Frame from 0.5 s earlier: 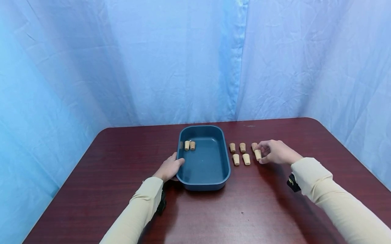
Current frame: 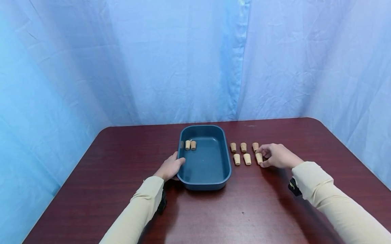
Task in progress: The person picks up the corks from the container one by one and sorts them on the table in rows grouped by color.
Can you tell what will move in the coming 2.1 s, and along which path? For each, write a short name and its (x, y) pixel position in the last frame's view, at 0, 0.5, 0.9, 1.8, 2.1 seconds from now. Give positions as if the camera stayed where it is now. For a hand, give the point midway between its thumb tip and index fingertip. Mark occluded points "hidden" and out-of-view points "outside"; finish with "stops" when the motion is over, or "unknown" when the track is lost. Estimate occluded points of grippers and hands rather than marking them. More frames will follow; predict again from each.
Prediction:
right hand: (261, 160) (261, 161) (261, 161) (260, 152) unknown

